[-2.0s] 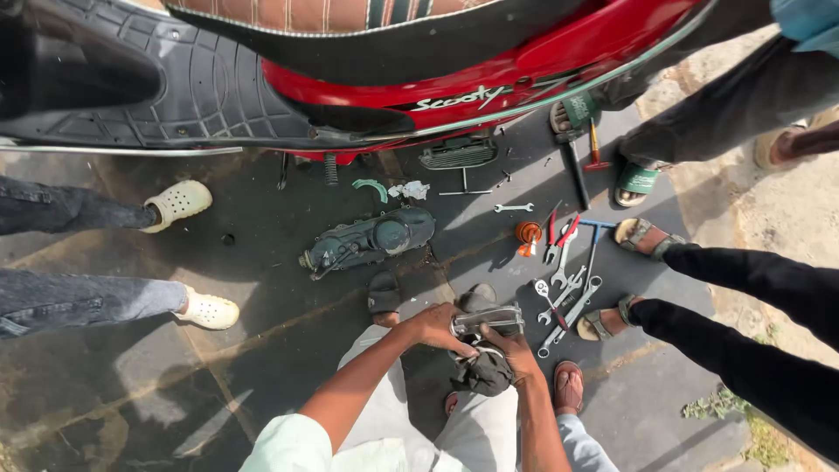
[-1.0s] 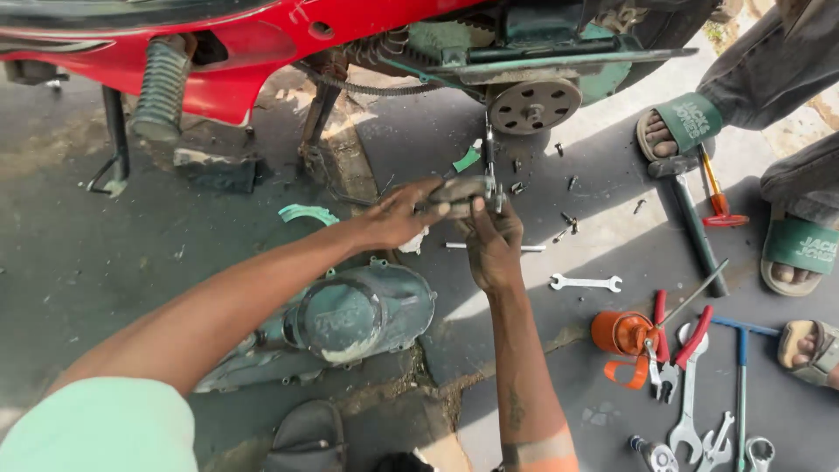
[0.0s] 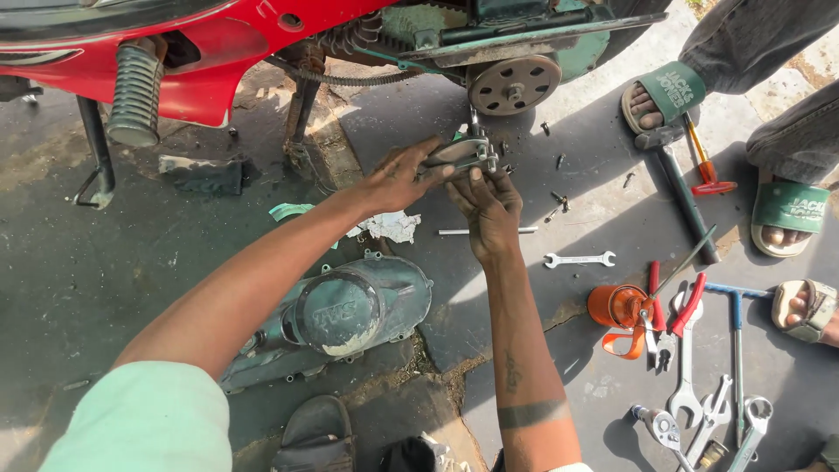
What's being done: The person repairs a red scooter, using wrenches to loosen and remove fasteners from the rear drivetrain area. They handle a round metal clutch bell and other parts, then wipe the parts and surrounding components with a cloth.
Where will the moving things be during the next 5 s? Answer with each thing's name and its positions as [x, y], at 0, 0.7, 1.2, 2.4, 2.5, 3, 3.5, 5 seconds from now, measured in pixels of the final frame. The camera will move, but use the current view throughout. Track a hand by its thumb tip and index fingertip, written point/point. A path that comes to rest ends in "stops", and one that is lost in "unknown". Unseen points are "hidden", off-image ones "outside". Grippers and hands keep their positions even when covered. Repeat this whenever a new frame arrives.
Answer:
metal clutch holder tool with long handle: [448, 159] [459, 123] [461, 158] [463, 129] [464, 124] [460, 116] [454, 123] [458, 149]
left hand: [448, 172]/[434, 139] [460, 122]/[448, 90] [453, 173]/[481, 148] [455, 124]/[449, 118] [455, 119]/[451, 106] [453, 115]/[460, 96] [453, 125]/[441, 96] [483, 163]/[465, 159]
right hand: [476, 171]/[477, 163] [493, 129]/[490, 117] [494, 149]/[491, 135] [500, 121]/[494, 118] [502, 118]/[491, 115] [502, 114]/[487, 114] [506, 118]/[486, 120] [399, 214]/[428, 175]

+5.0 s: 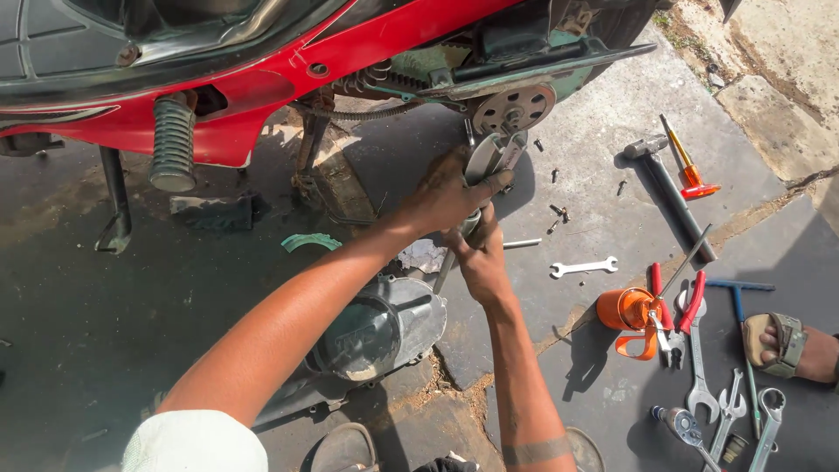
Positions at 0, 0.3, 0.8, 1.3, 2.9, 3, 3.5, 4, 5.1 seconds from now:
metal clutch holder tool with long handle: [482, 170] [500, 148] [475, 141] [471, 154] hidden [457, 167] [484, 142] [471, 137] [472, 148]
ratchet wrench with socket and black grip: [697, 443] [697, 443] [697, 443] [697, 443] [686, 433] [669, 425] [611, 185] [556, 150] [602, 114]
left hand: [507, 182]/[486, 179] [518, 156]/[497, 128] [500, 141]/[481, 106] [471, 161]/[502, 124] unknown
right hand: [435, 235]/[454, 196] [439, 179]/[435, 169] [426, 163]/[421, 150] [420, 167]/[420, 159] [659, 404]/[647, 408] [647, 411]/[641, 422] [547, 217]/[560, 203] [513, 174]/[521, 156] [527, 158]/[537, 131]

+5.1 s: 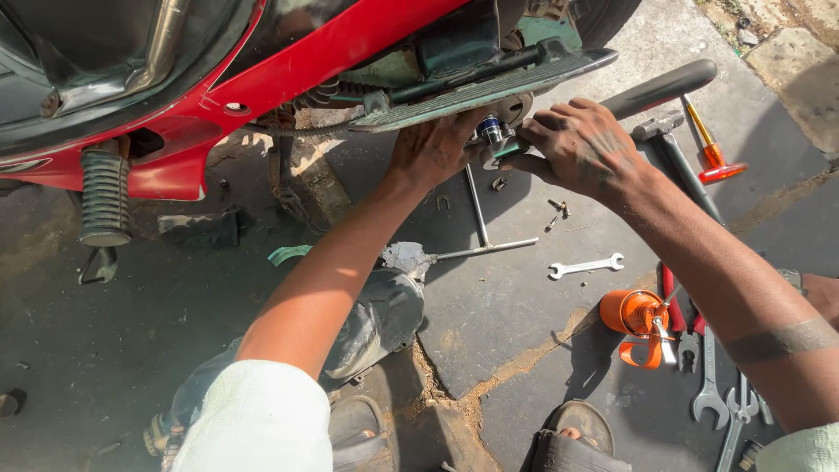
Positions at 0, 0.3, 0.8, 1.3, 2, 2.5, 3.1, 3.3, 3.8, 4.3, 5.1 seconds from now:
metal clutch holder tool with long handle: [459, 152] [456, 152] [458, 152] [450, 154] [460, 159] [453, 160] [358, 202] [343, 212] [446, 197] [472, 152] [476, 145]
ratchet wrench with socket and black grip: [596, 115] [594, 118] [592, 119] [590, 115] [606, 123] [605, 128] [586, 176] [549, 264] [520, 286] stops
left hand: [489, 154]/[490, 95] [483, 150]/[488, 97] [482, 154]/[488, 97] [484, 156]/[491, 96] [475, 160]/[480, 102] [445, 159]/[449, 131] [434, 184]/[424, 165] [444, 168]/[434, 139] [443, 194]/[451, 172] [465, 163]/[457, 148] [475, 143]/[457, 134]
right hand: [515, 165]/[526, 132] [518, 155]/[528, 149] [531, 162]/[523, 142] [545, 148]/[542, 135] [568, 132]/[562, 128] [567, 140]/[559, 134] [543, 208]/[558, 202] [521, 290]/[525, 279] [484, 224]/[497, 213] [507, 145]/[506, 146] [506, 133]/[520, 141]

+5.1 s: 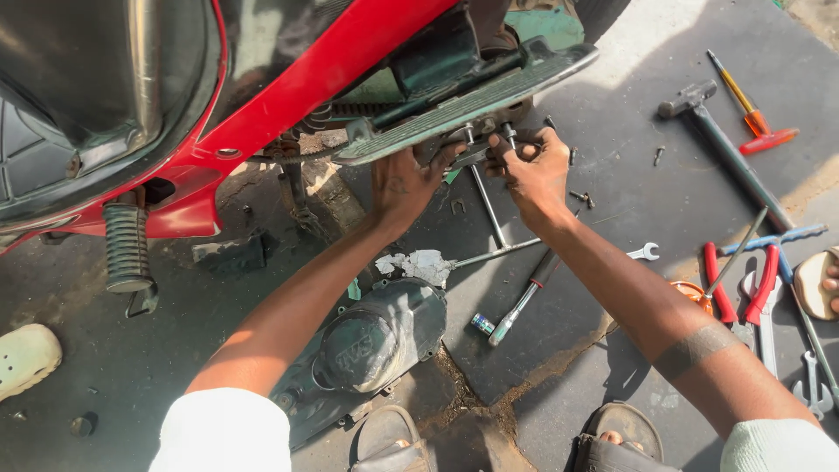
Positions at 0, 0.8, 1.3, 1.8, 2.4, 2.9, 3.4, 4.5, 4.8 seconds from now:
ratchet wrench with socket and black grip: [530, 294] [530, 294] [530, 294] [530, 294] [530, 294] [530, 294] [530, 294] [531, 294] [596, 159]
left hand: [462, 151]/[444, 143] [478, 169]/[480, 115] [467, 163]/[470, 118] [465, 169]/[468, 127] [469, 173]/[470, 127] [468, 176]/[472, 126] [474, 174]/[474, 130] [466, 169]/[477, 102] [463, 164]/[478, 87]
right hand: [494, 137]/[512, 142] [489, 140]/[504, 140] [438, 201]/[442, 173] [406, 191]/[418, 173] [419, 186]/[414, 173] [404, 178]/[409, 155] [434, 177]/[433, 162] [542, 262]/[547, 257] [674, 136]/[623, 134]

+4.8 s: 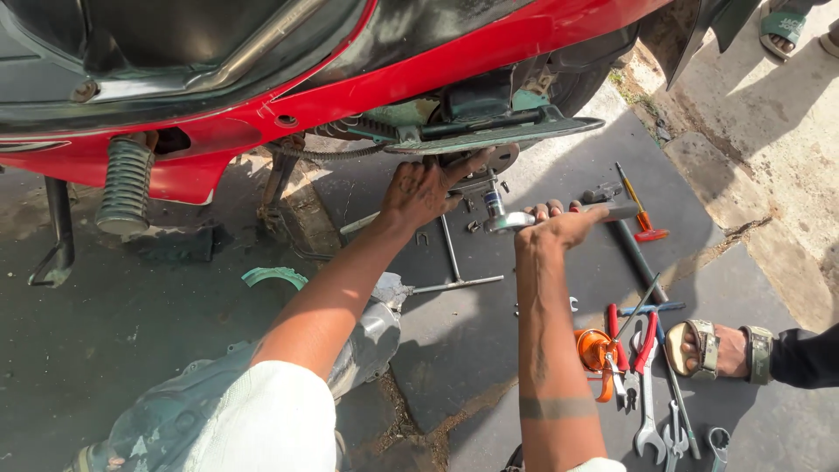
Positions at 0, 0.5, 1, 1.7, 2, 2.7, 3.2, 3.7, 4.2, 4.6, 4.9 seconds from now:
metal clutch holder tool with long handle: [448, 194] [446, 192] [446, 191] [457, 189] [455, 191] [447, 191] [447, 191] [456, 195] [423, 204] stops
ratchet wrench with socket and black grip: [564, 218] [535, 202] [517, 207] [535, 199] [552, 182] [554, 174] [557, 177] [567, 180] [572, 179] [578, 177] [588, 173]
left hand: [451, 207]/[483, 148] [452, 206]/[485, 151] [454, 204]/[484, 150] [458, 198]/[488, 152] [459, 200]/[485, 154] [459, 194]/[483, 154] [461, 196]/[481, 153] [476, 211]/[497, 153] [503, 179]/[502, 143] [514, 172]/[495, 136] [510, 177]/[497, 149]
right hand: [608, 215]/[572, 208] [574, 202]/[542, 195] [562, 210]/[525, 197] [569, 196]/[539, 193] [591, 173]/[553, 170] [565, 168]/[568, 180] [564, 169]/[563, 176] [566, 172]/[565, 179] [561, 173]/[557, 185] [560, 173]/[556, 182] [608, 203]/[562, 191]

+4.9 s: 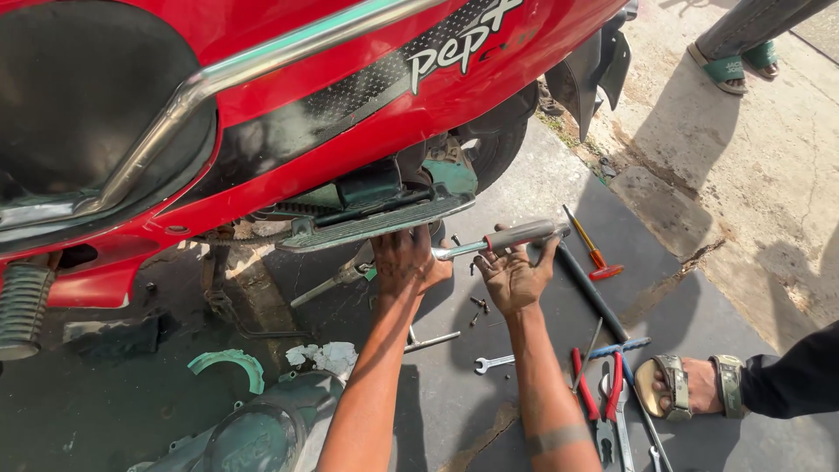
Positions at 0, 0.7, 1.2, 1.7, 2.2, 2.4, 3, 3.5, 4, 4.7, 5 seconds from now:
metal clutch holder tool with long handle: [357, 271] [359, 275] [355, 267] [356, 263] [358, 261] [353, 255] [354, 251] [354, 254] [357, 254] [361, 241] [362, 236]
ratchet wrench with socket and black grip: [489, 243] [494, 251] [495, 239] [496, 234] [497, 234] [493, 226] [496, 224] [500, 216] [503, 214] [504, 200] [511, 193]
left hand: [439, 233]/[422, 208] [442, 240]/[425, 209] [436, 238]/[428, 203] [443, 233]/[428, 198] [439, 226]/[429, 203] [440, 222]/[425, 199] [441, 222]/[431, 199] [441, 218]/[435, 202] [447, 215]/[436, 184] [451, 207]/[431, 183] [452, 205]/[415, 176]
right hand: [553, 244]/[504, 236] [575, 242]/[556, 205] [575, 292]/[552, 260] [573, 305]/[558, 281] [575, 284]/[552, 264] [585, 313]/[568, 290] [596, 299]/[575, 272] [615, 290]/[588, 263] [620, 250]/[584, 226] [663, 221]/[634, 185] [663, 156]/[609, 134]

